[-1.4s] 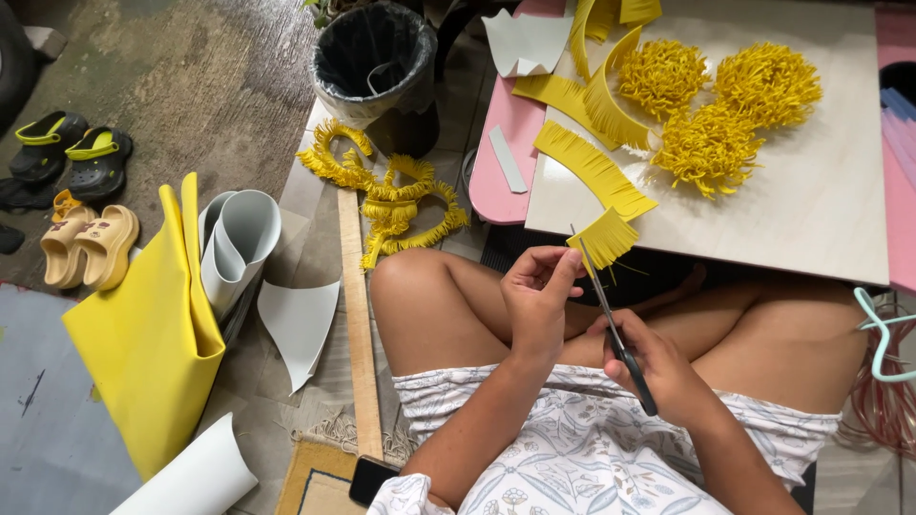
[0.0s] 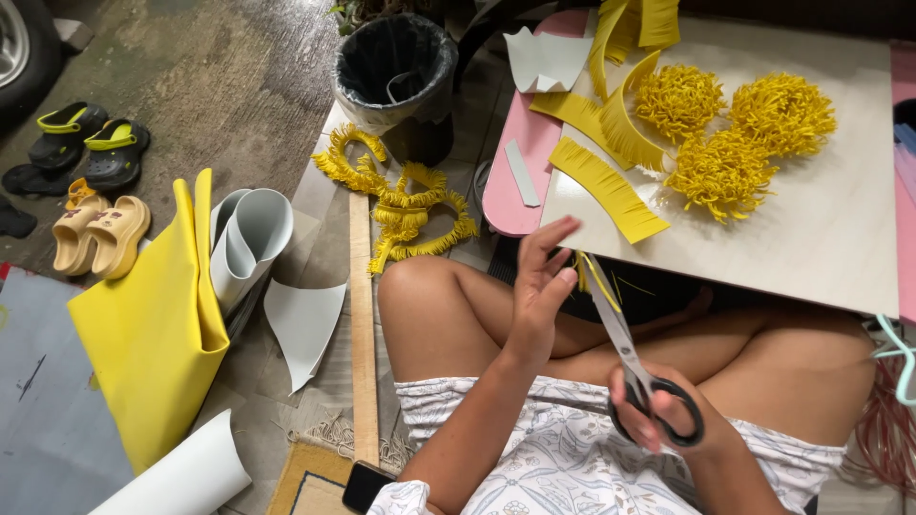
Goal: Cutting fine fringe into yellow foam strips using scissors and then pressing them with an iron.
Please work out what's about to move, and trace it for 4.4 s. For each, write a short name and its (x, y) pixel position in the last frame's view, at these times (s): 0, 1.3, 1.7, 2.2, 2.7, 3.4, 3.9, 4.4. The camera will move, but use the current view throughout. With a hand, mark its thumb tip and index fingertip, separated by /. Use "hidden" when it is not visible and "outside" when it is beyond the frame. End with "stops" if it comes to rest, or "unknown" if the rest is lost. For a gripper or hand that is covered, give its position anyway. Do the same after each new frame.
black-handled scissors: (633, 365) (631, 347) stops
left hand: (571, 280)/(576, 226) (593, 269)/(584, 269) (610, 278)/(600, 278) stops
right hand: (662, 395)/(616, 400) (629, 390)/(601, 353) (624, 382)/(605, 348) (620, 377)/(609, 345) (627, 380)/(610, 347) (616, 376)/(611, 353) stops

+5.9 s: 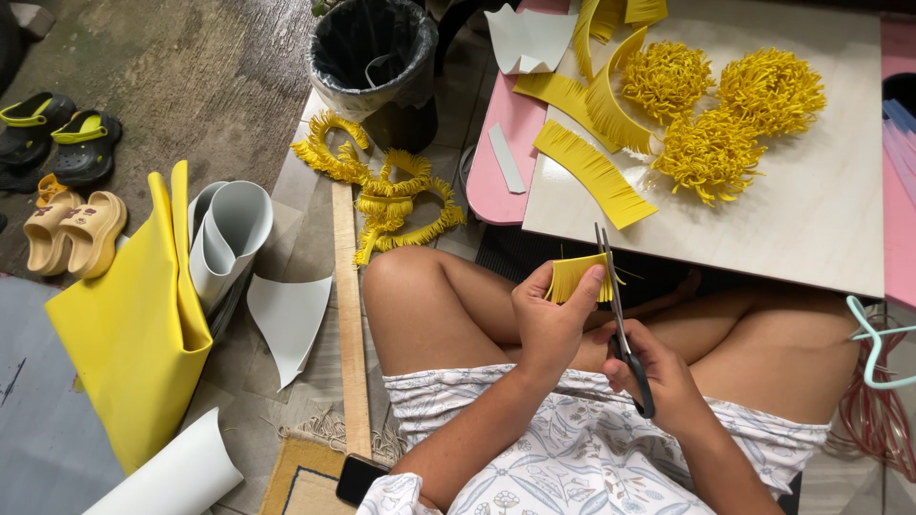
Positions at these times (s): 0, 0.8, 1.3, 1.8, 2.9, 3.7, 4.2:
black-handled scissors: (620, 326) (619, 327) (577, 347) (522, 327) (515, 307) stops
short fringed yellow foam piece: (578, 278) (579, 280) (490, 242) (485, 230) hidden hidden hidden
left hand: (596, 275)/(588, 279) (599, 276)/(593, 277) (487, 249)/(485, 244) (487, 249)/(487, 239) (636, 84)/(627, 35) (621, 260)/(628, 180) (587, 227)/(626, 186)
right hand: (606, 364)/(600, 342) (606, 366)/(600, 342) (571, 369)/(566, 363) (510, 335)/(508, 340) (511, 320)/(511, 324) (506, 317)/(507, 324) (506, 316)/(517, 324)

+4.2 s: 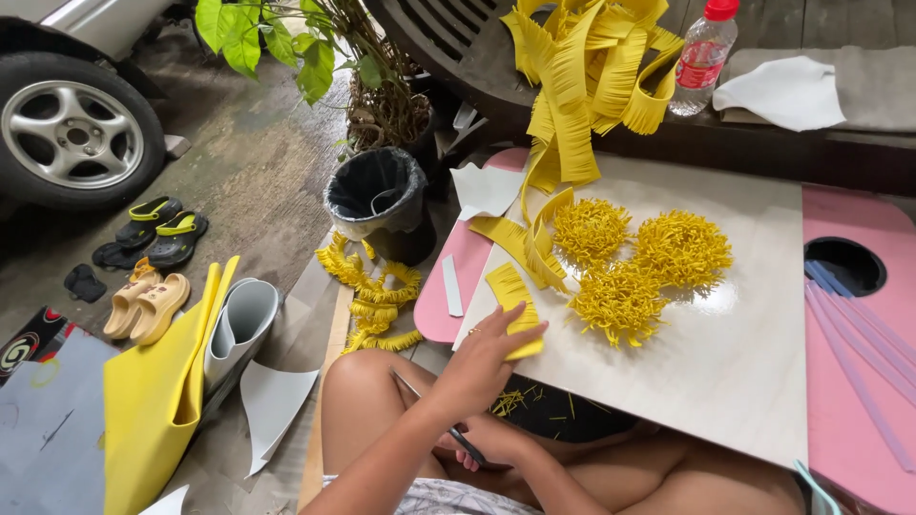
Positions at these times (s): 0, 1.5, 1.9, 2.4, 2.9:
black-handled scissors: (455, 432) (461, 450) (462, 444) (472, 448) (468, 423)
curved fringed yellow foam strip: (518, 308) (533, 363) (536, 358) (549, 265) (549, 265)
left hand: (505, 362)/(545, 328) (522, 369)/(537, 361) (529, 343)/(527, 345) (527, 244)/(508, 201) (269, 457)/(249, 439)
right hand: (439, 438)/(452, 449) (458, 456)/(453, 456) (460, 456)/(454, 454) (457, 456)/(451, 448) (459, 446)/(449, 434)

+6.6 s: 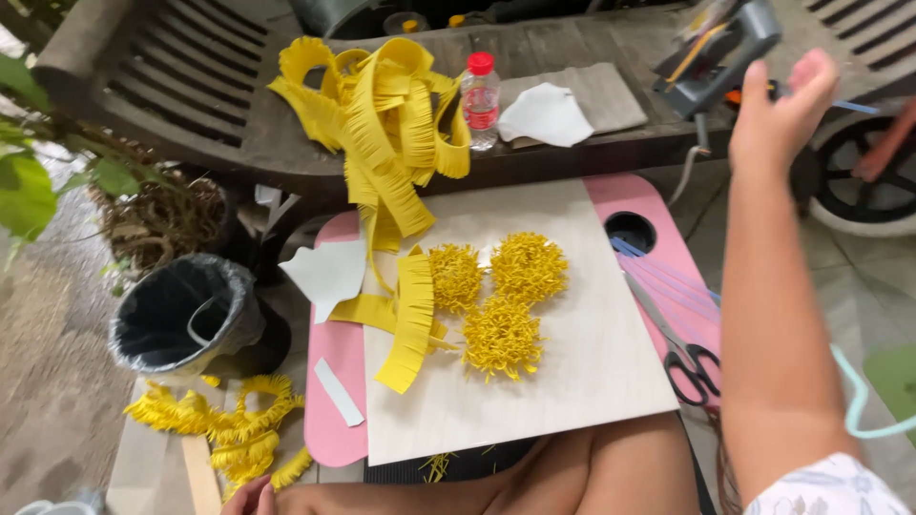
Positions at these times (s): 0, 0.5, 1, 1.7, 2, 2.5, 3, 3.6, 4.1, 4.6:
clothes iron: (716, 57) (736, 57) (758, 122) (646, 218) (608, 254) (615, 263) (618, 258) (612, 263) (608, 263) (614, 270)
yellow foam pom-pom flower: (501, 338) (501, 338) (501, 338) (501, 338) (501, 338) (517, 333) (468, 229) (451, 245) (441, 253) (441, 253)
yellow foam pom-pom flower: (528, 267) (528, 267) (528, 267) (474, 239) (448, 244) (449, 249) hidden hidden hidden hidden
left hand: (271, 493)/(270, 483) (271, 485)/(269, 478) (490, 365)/(485, 335) (490, 252)/(497, 243) (497, 263)/(491, 245) (514, 353)/(524, 313) (480, 250)/(482, 213) (477, 271)/(466, 218) (493, 411)/(496, 373) (482, 401)/(485, 387)
right hand: (755, 72)/(805, 58) (803, 20)/(783, 45) (854, 88)/(825, 98) (726, 144)/(705, 185) (661, 184)/(658, 219) (660, 213)/(671, 238) (671, 204)/(669, 220) (661, 254)/(643, 244) (635, 266)/(618, 254) (635, 264)/(619, 253)

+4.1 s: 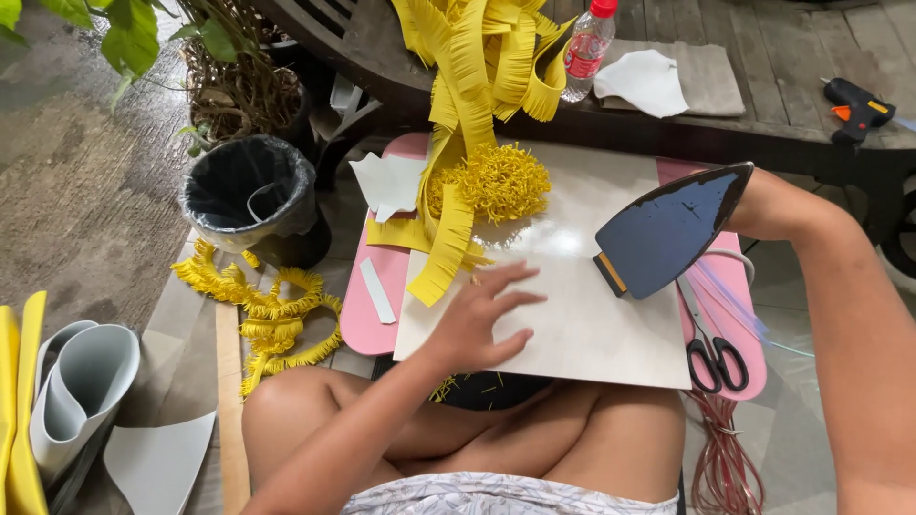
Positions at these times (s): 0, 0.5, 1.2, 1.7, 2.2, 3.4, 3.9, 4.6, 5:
clothes iron: (670, 229) (676, 238) (679, 238) (681, 238) (685, 238) hidden hidden (689, 227) (671, 234)
left hand: (531, 333)/(542, 300) (520, 325)/(525, 314) (519, 323)/(523, 312) (522, 323)/(526, 312) (521, 319)/(525, 310) stops

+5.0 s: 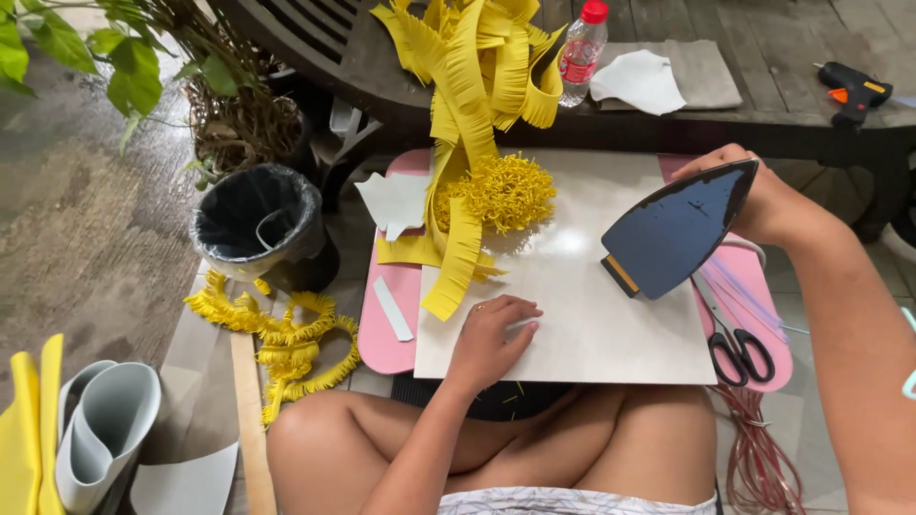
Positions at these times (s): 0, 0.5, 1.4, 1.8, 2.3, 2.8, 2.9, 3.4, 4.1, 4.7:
curved fringed yellow foam strip: (459, 259) (459, 259) (459, 259) (469, 254) (480, 267) (482, 320) (491, 327) (501, 300) (521, 320) (506, 317)
left hand: (531, 328)/(536, 319) (540, 333)/(546, 319) (438, 311)/(443, 296) (458, 255)/(435, 247) (480, 277)/(455, 254) (472, 325)/(483, 304) (480, 327)/(495, 311) (494, 299)/(477, 286) (513, 311)/(494, 298) (504, 310)/(493, 295)
right hand: (698, 204)/(679, 186) (792, 283)/(825, 235) (460, 462)/(457, 471) (466, 443)/(462, 453) (460, 447)/(462, 455) (450, 443)/(453, 448) stops

